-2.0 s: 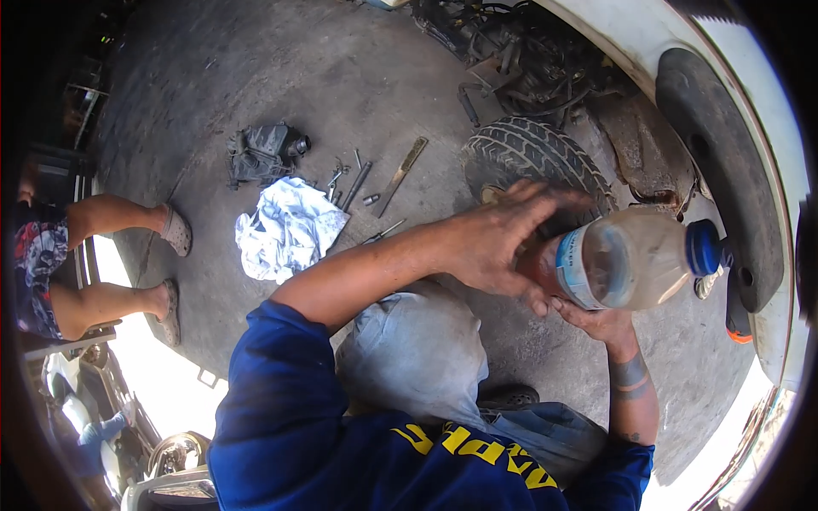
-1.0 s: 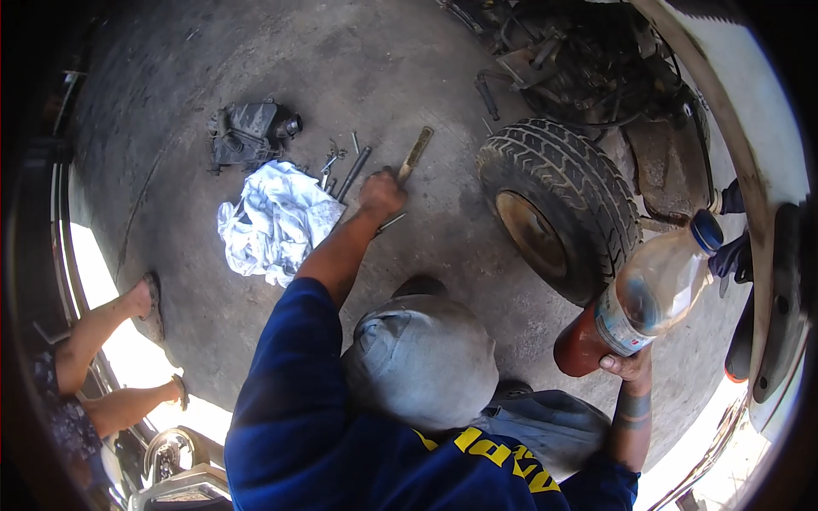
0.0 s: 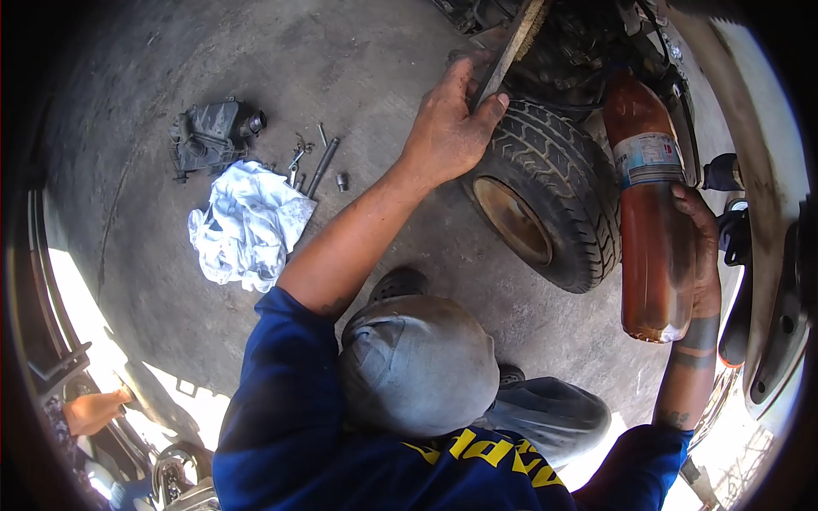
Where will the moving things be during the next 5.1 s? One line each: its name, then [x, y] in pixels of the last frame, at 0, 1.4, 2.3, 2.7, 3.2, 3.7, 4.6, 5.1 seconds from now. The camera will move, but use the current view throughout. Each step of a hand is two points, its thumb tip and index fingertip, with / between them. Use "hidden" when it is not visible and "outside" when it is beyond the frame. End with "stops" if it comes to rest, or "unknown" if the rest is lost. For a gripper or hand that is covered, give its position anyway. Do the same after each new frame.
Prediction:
plastic bottle with blue cap and reddish liquid: [653, 198] [580, 193] [545, 274] [486, 136] [492, 10] [539, 5] [498, 13] [489, 29]
wooden-handled wire brush: [511, 51] [349, 141] stops
left hand: [502, 102]/[485, 68] [440, 143]/[429, 116] [586, 289]/[628, 197] [480, 220]/[463, 120] [436, 31]/outside [493, 16]/outside [482, 43]/outside [471, 71]/[467, 2]
right hand: [680, 194]/[661, 181] [532, 255]/[585, 200] [513, 353]/[498, 230] [527, 148]/[481, 136] [600, 165]/[605, 158] [585, 167]/[600, 156] stops

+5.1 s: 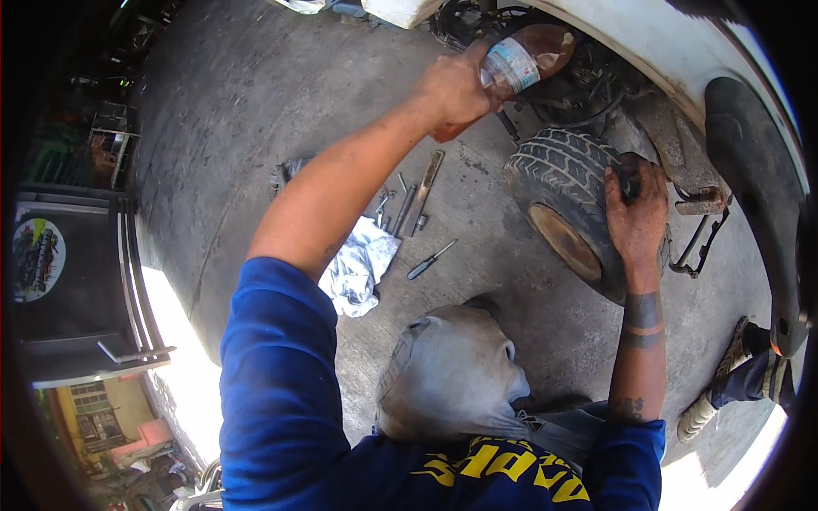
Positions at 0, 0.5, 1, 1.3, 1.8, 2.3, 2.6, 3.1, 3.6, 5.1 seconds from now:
plastic bottle with blue cap and reddish liquid: [504, 73] [528, 197] [504, 249] [506, 254] [504, 253] [505, 255] [510, 256] [495, 242] [499, 219] [461, 229]
white rag: [358, 264] [358, 264] [358, 264] [330, 253] [285, 255] [353, 227] [387, 220] [398, 219] [407, 200] [407, 200]
left hand: [499, 112]/[481, 53] [520, 239]/[493, 168] [474, 275]/[468, 235] [381, 266]/[356, 248] [226, 251]/[217, 260] [450, 208]/[440, 191] [545, 227]/[557, 202] [519, 186]/[508, 173] outside unknown
right hand: [614, 176]/[627, 161] [531, 247]/[594, 174] [494, 271]/[512, 227] [501, 276]/[515, 229] [498, 279]/[510, 226] [520, 288]/[509, 226] [519, 290]/[521, 235] [497, 265]/[492, 210] [489, 228]/[487, 198] [442, 251]/[452, 216]

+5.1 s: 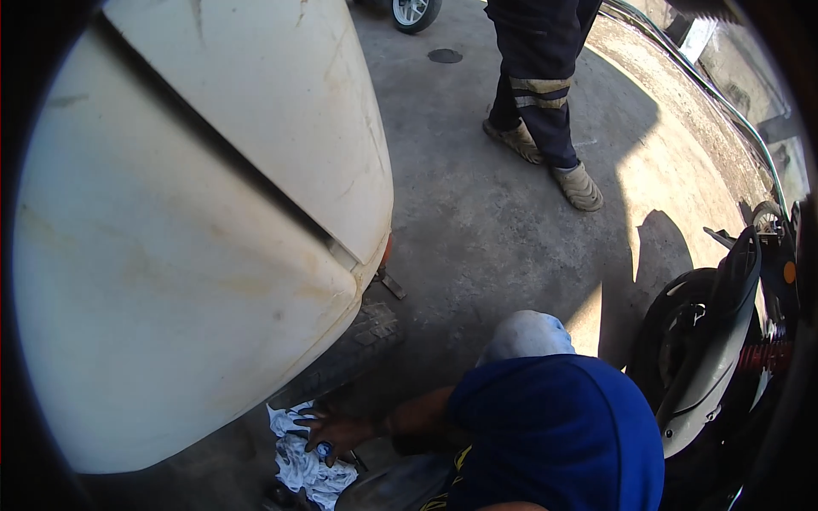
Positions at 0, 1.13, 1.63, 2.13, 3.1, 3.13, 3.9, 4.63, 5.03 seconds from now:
plastic bottle with blue cap and reddish liquid: [323, 448] [316, 423] [318, 418] [319, 415] [322, 415] [324, 416] [327, 422] stops
yellow and black utility knife: hidden outside outside outside [229, 475] [230, 473] [259, 468] [280, 442] [243, 411]
right hand: [335, 467]/[313, 451] [325, 436]/[301, 401] [333, 430]/[308, 400] [335, 429]/[316, 396] [337, 434]/[313, 399] [338, 433]/[315, 398] [346, 439]/[317, 412] stops

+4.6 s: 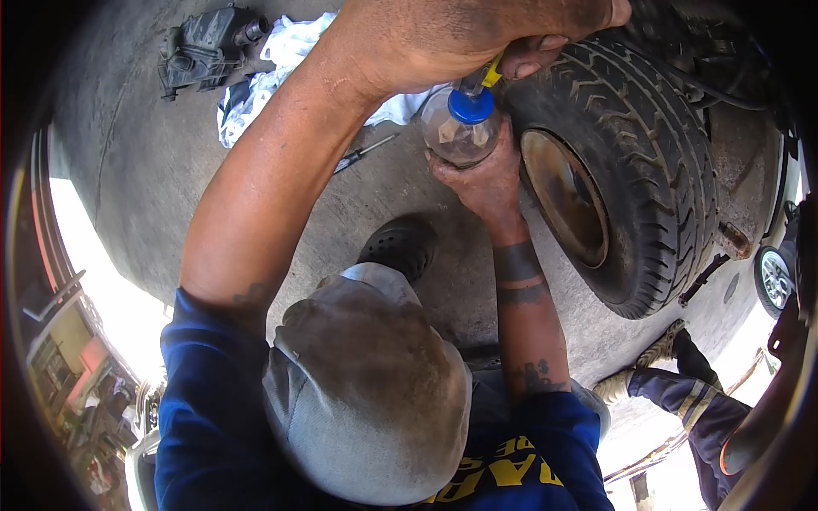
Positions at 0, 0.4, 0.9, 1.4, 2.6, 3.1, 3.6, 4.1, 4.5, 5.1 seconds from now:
plastic bottle with blue cap and reddish liquid: [460, 126] [457, 131] [466, 155] [458, 132] [467, 142] [488, 169] [507, 212] [481, 286] [581, 189] hidden
yellow and black utility knife: [486, 70] [630, 27] [560, 27] [480, 41] [222, 77] [200, 109] outside stops
left hand: [572, 40]/outside [546, 66]/outside [542, 86]/[552, 16] outside [189, 48]/[217, 55] [193, 91]/[210, 95] [392, 98]/[398, 64] [501, 179]/[541, 119] [556, 296]/[574, 81] unknown
right hand: [425, 159]/[488, 105] [427, 160]/[481, 104] [425, 157]/[475, 109] [430, 168]/[477, 113] [442, 171]/[484, 119] [460, 199]/[511, 144] [466, 242]/[528, 173] [440, 309]/[536, 217] [672, 341]/[654, 162] [664, 218]/[697, 217]

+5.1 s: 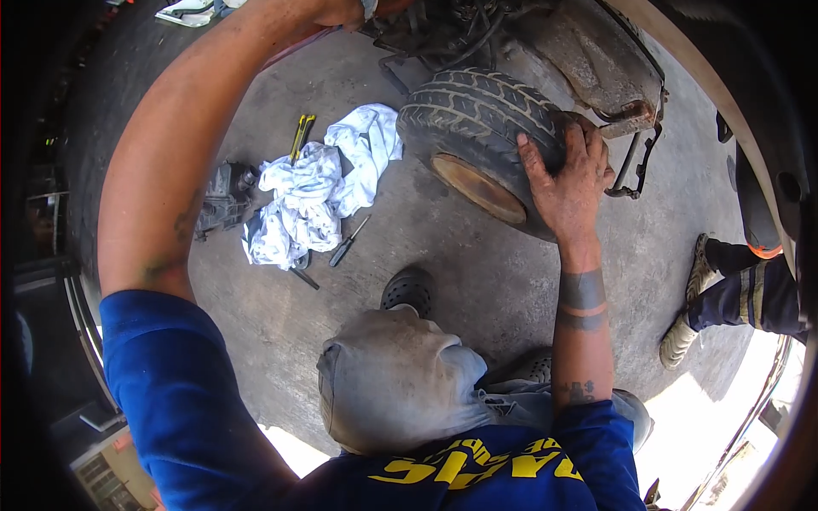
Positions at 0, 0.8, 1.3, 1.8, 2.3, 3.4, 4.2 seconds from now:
plastic bottle with blue cap and reddish liquid: [358, 10] [443, 59] [549, 137] [568, 139] [592, 157] [566, 156] [545, 176]
wooden-handled wire brush: hidden hidden hidden [313, 202] [313, 202] [324, 249] [226, 260]
white rag: [316, 189] [316, 189] [297, 191] [278, 180] [245, 216] [227, 226] [227, 226]
left hand: [377, 54]/outside [485, 97]/[420, 12] [329, 206]/[311, 181] [221, 172]/[212, 163] [166, 257]/[152, 269] [323, 277]/[328, 268] [215, 294]/[214, 277]
right hand: [523, 144]/[559, 124] [531, 166]/[575, 88] [529, 177]/[573, 98] [561, 187]/[599, 104] [603, 199]/[613, 124] [553, 230]/[573, 121] [541, 262]/[532, 128]

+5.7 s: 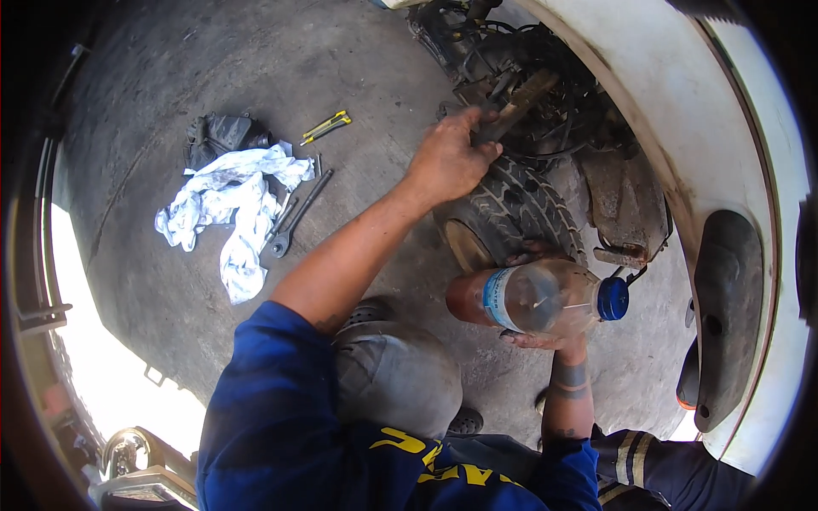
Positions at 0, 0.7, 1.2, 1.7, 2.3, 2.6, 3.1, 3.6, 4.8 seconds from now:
plastic bottle with blue cap and reddish liquid: [533, 298] [530, 298] [529, 299] [533, 301] [537, 312] [534, 311] [530, 311] [533, 316] [539, 323]
wooden-handled wire brush: [514, 109] hidden hidden [524, 101] [529, 96] [510, 108] [479, 128] [501, 126] [502, 116]
left hand: [491, 139]/[486, 123] [520, 104]/[515, 89] [533, 119]/[527, 100] [512, 126]/[509, 102] [515, 132]/[513, 114] [523, 108]/[525, 92] [459, 157]/[459, 132] [471, 147]/[461, 137] [481, 145]/[479, 126]
right hand: [510, 333]/[530, 262] [503, 344]/[521, 263] [503, 347]/[529, 258] [504, 347]/[536, 259] [512, 352]/[538, 262] [504, 343]/[533, 257] [496, 344]/[532, 259] [502, 341]/[538, 264] [512, 327]/[545, 276]

